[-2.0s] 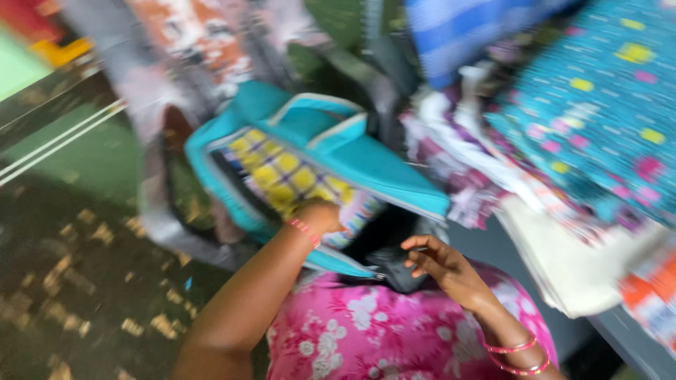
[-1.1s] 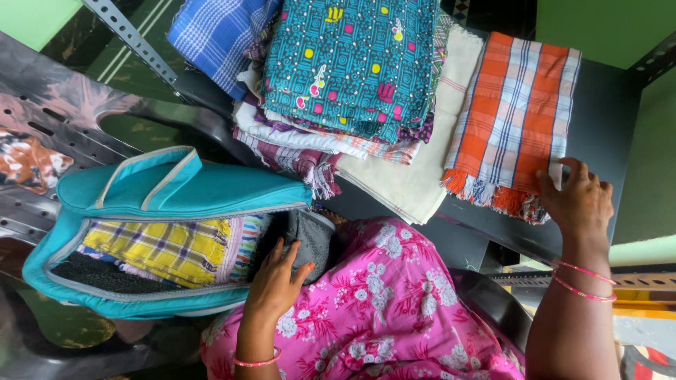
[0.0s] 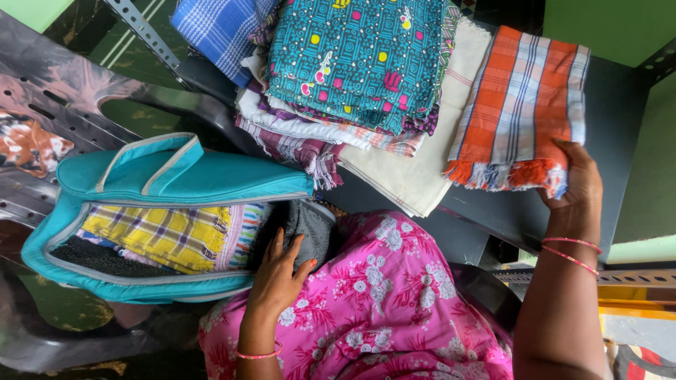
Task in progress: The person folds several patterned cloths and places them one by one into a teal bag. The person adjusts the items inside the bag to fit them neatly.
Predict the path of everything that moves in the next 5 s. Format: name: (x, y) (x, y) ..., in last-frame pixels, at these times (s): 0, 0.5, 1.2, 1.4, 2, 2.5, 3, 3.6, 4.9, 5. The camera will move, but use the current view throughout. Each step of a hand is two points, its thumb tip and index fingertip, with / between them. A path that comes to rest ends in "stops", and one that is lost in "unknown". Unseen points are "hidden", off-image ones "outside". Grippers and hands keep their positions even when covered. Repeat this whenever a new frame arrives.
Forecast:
orange and white plaid cloth: (520, 112) (458, 161) (369, 248) (352, 243) (345, 248) (304, 270) (246, 232) (227, 228) (208, 239) (209, 238)
left hand: (314, 260)/(299, 233) (337, 231)/(359, 217) (308, 233)/(316, 230) (282, 241)/(293, 226) (186, 252)/(206, 225) (155, 282)/(137, 267) (120, 230)/(112, 222) (136, 213)/(138, 216) (137, 204)/(131, 204) (160, 205)/(147, 198)
right hand: (562, 138)/(554, 133) (430, 293)/(403, 246) (421, 376)/(377, 336) (405, 276)/(400, 250) (436, 277)/(426, 251) (391, 255)/(384, 244) (293, 212)/(294, 208) (261, 215)/(260, 210) (232, 219)/(234, 222) (234, 218)/(236, 222)

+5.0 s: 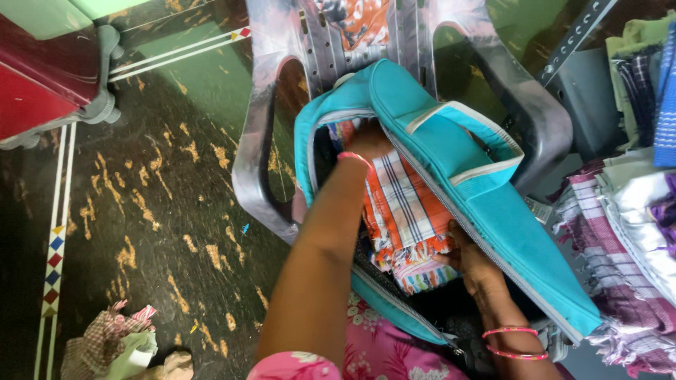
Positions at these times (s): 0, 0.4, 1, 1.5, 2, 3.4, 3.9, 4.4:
orange and white plaid cloth: (404, 206) (405, 210) (400, 211) (396, 210) (393, 218) (401, 208) stops
teal zippered bag: (441, 201) (441, 201) (441, 201) (441, 201) (441, 201) (463, 241) (499, 243) outside
left hand: (394, 139)/(389, 123) (390, 142)/(383, 124) (373, 131)/(367, 124) (388, 139)/(366, 125) (399, 171)/(398, 138) (484, 353)/(483, 336) (490, 318)/(493, 304) outside
right hand: (453, 226)/(447, 225) (453, 229)/(448, 231) (463, 236)/(463, 234) (418, 250)/(436, 212) (417, 251)/(434, 218) (625, 321)/(619, 306) (615, 308)/(613, 292) outside

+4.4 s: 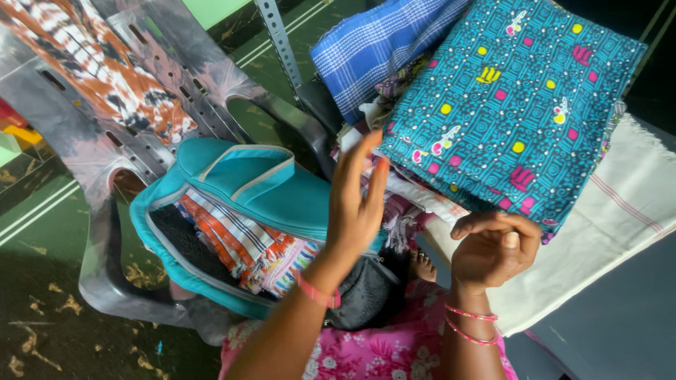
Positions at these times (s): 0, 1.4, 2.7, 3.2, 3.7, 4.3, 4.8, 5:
teal patterned cloth: (512, 106) (352, 248) (361, 286) (385, 260) (378, 288) (401, 280) (380, 268) (367, 241)
left hand: (385, 167)/(378, 143) (287, 226)/(289, 214) (281, 261)/(296, 241) (301, 245)/(306, 225) (272, 254)/(280, 234) (310, 267)/(304, 219) (288, 249)/(284, 210) (271, 240)/(282, 213)
right hand: (513, 238)/(501, 215) (412, 214)/(382, 216) (414, 252)/(408, 248) (436, 230)/(434, 225) (440, 257)/(432, 253) (470, 251)/(463, 251) (432, 221)/(424, 193) (451, 203)/(435, 177)

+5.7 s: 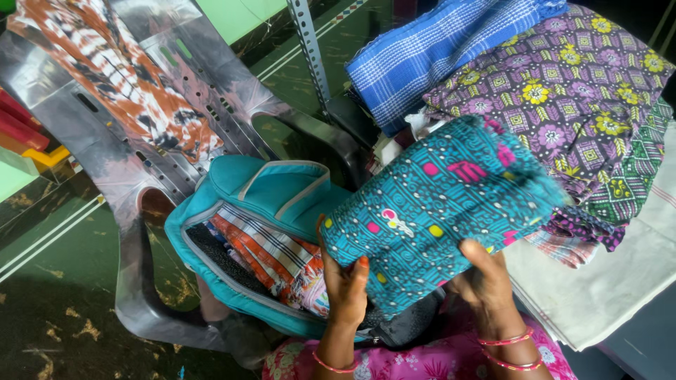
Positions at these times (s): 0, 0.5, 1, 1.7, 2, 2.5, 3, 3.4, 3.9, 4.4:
teal patterned cloth: (438, 211) (416, 275) (387, 256) (382, 269) (392, 264) (347, 262) (346, 269) (336, 269) (337, 258) (320, 249)
left hand: (366, 257)/(329, 217) (383, 271)/(385, 261) (370, 252)/(350, 237) (352, 256)/(352, 254) (370, 275)/(364, 244) (329, 258)/(324, 242) (333, 287)/(326, 254) (320, 266)/(309, 243) (322, 262)/(288, 239) (380, 300)/(336, 258)
right hand: (475, 244)/(455, 216) (444, 270)/(438, 233) (402, 278)/(407, 218) (399, 276)/(402, 225) (412, 245)/(411, 224) (366, 280)/(374, 237) (372, 279)/(368, 247) (368, 284)/(363, 243) (366, 275)/(366, 241) (351, 295)/(347, 253)

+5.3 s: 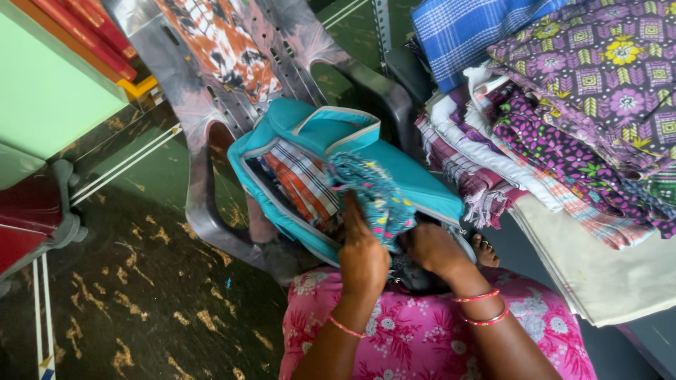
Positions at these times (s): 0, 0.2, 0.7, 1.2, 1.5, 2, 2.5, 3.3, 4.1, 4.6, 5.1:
teal patterned cloth: (372, 198) (366, 198) (340, 220) (374, 201) (386, 208) (393, 209) (393, 211) (397, 215) (392, 247) (406, 244) (427, 224)
left hand: (378, 237)/(350, 201) (376, 237)/(355, 214) (344, 241)/(333, 229) (354, 213)/(336, 200) (391, 239)/(368, 228) (391, 245)/(376, 234) (390, 240)/(370, 218) (393, 244)/(376, 215) (409, 265)/(407, 261) (405, 269)/(399, 251) (400, 263)/(398, 259)
right hand: (401, 239)/(412, 241) (402, 229)/(402, 219) (399, 213)/(391, 209) (406, 198)/(417, 175) (421, 208)/(424, 176) (428, 189)/(429, 175) (421, 206)/(421, 182) (413, 240)/(418, 231) (377, 233)/(376, 229) (373, 228)/(375, 223) (378, 211)/(380, 207)

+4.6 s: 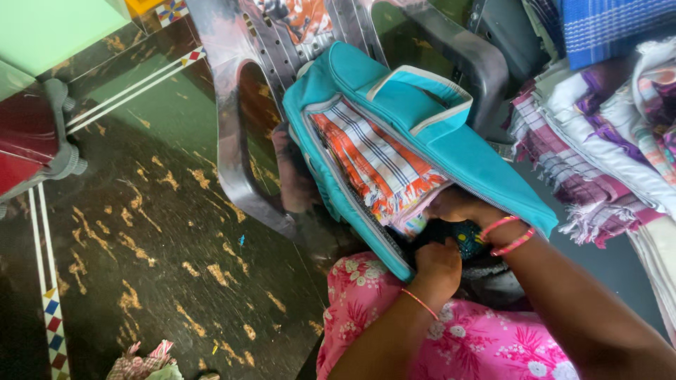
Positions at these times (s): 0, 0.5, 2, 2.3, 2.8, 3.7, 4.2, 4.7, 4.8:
teal patterned cloth: (456, 235) (489, 219) hidden hidden hidden (484, 227) stops
left hand: (452, 263)/(446, 242) (447, 256)/(443, 250) (442, 193)/(430, 169) (449, 223)/(441, 209) (433, 230)/(433, 208) (470, 220)/(473, 213) (467, 219)/(471, 213) stops
right hand: (421, 213)/(421, 206) (437, 197)/(437, 192) (440, 219)/(443, 188) (444, 208)/(446, 192) (461, 222)/(462, 204) outside outside outside outside

